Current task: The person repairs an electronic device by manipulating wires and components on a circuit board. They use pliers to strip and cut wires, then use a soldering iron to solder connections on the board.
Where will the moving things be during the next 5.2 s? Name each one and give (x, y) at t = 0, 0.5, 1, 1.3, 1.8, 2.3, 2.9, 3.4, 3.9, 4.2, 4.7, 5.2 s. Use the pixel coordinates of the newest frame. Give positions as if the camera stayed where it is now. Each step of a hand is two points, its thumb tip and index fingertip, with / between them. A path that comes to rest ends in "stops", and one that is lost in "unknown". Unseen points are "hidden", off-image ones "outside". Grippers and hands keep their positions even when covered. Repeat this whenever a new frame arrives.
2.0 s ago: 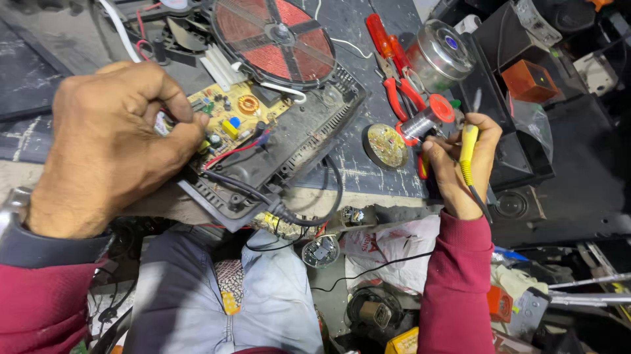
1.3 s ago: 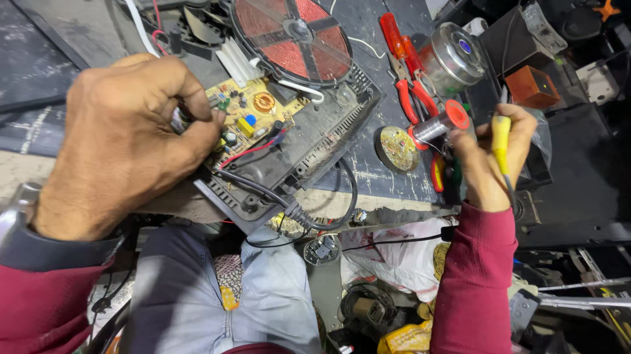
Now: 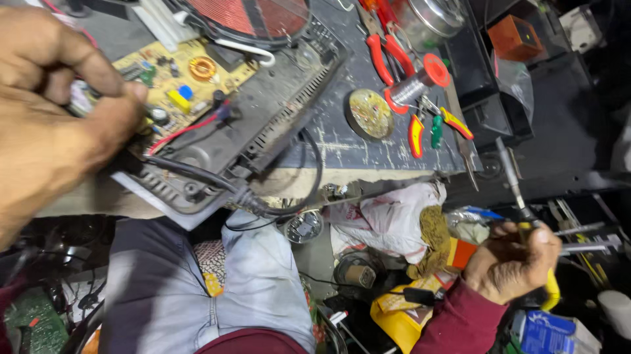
yellow-handled soldering iron: (529, 228) (504, 233) (476, 175) (472, 167) (470, 170) (476, 173) (474, 169) (485, 151) (468, 158) (470, 153) (487, 158) (508, 157)
left hand: (140, 91)/(104, 94) (137, 86)/(100, 90) (135, 94)/(100, 86) (130, 91)/(99, 85) (132, 90)/(99, 89) (135, 101)/(104, 95) (139, 96)/(104, 93) (135, 101)/(108, 98) (136, 107)/(113, 101) (136, 105)/(113, 101) (131, 108)/(102, 101) (131, 109)/(103, 110)
right hand: (548, 235)/(540, 230) (507, 236)/(510, 221) (461, 173)/(472, 170) (459, 168)/(467, 164) (454, 168)/(462, 165) (468, 173)/(465, 172) (465, 170)/(462, 168) (479, 147)/(468, 154) (463, 161)/(459, 158) (471, 154)/(463, 156) (484, 164)/(479, 161) (536, 168)/(496, 156)

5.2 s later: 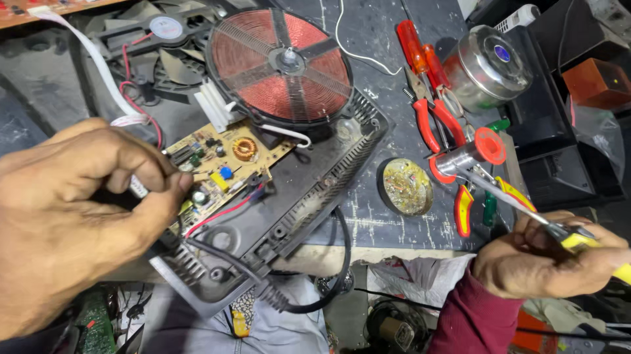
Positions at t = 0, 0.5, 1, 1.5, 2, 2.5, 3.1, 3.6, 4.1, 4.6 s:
yellow-handled soldering iron: (577, 242) (535, 236) (531, 232) (533, 229) (533, 226) (533, 223) stops
left hand: (181, 187)/(157, 191) (186, 196)/(151, 199) (192, 197)/(161, 207) (190, 197)/(163, 208) (191, 201)/(170, 204) (192, 198)/(168, 202) (192, 198)/(170, 204) (196, 196)/(171, 204) (197, 196)/(172, 205) (194, 192)/(169, 202)
right hand: (616, 265)/(562, 237) (567, 226)/(541, 232) (566, 225)/(539, 223) (571, 223)/(539, 223) (570, 223)/(539, 220) (569, 221)/(536, 218) (568, 216)/(536, 217) (568, 221)/(553, 216) (568, 223)/(550, 217) (571, 216)/(545, 213)

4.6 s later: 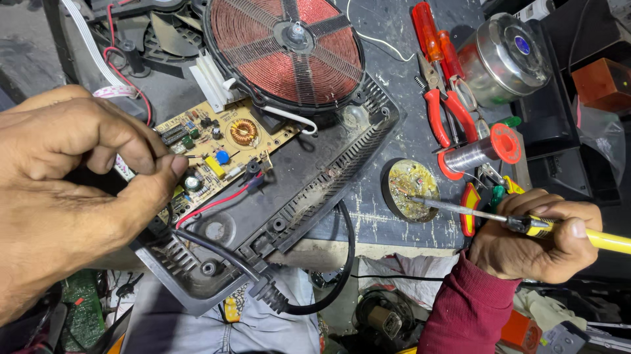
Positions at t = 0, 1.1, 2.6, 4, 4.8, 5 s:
yellow-handled soldering iron: (543, 228) (541, 229) (530, 234) (545, 236) (560, 213) (565, 212)
left hand: (180, 162)/(149, 172) (178, 164)/(143, 170) (174, 169)/(134, 174) (175, 167)/(136, 173) (169, 161)/(129, 165) (149, 156)/(125, 155)
right hand: (585, 229)/(557, 223) (581, 231)/(548, 219) (555, 229)/(545, 225) (584, 237)/(565, 228) (597, 209)/(556, 230) (603, 212)/(560, 231)

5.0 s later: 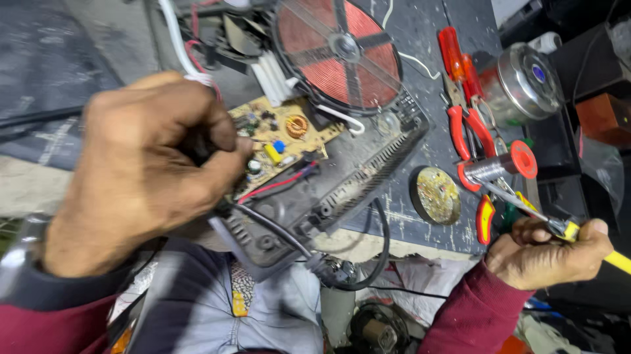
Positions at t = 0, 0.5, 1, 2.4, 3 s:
yellow-handled soldering iron: (573, 232) (587, 237) (588, 241) (595, 239) (597, 241)
right hand: (608, 234)/(568, 250) (613, 242)/(571, 257) (615, 246)/(572, 257) (610, 251)/(579, 243) (605, 255)/(574, 249)

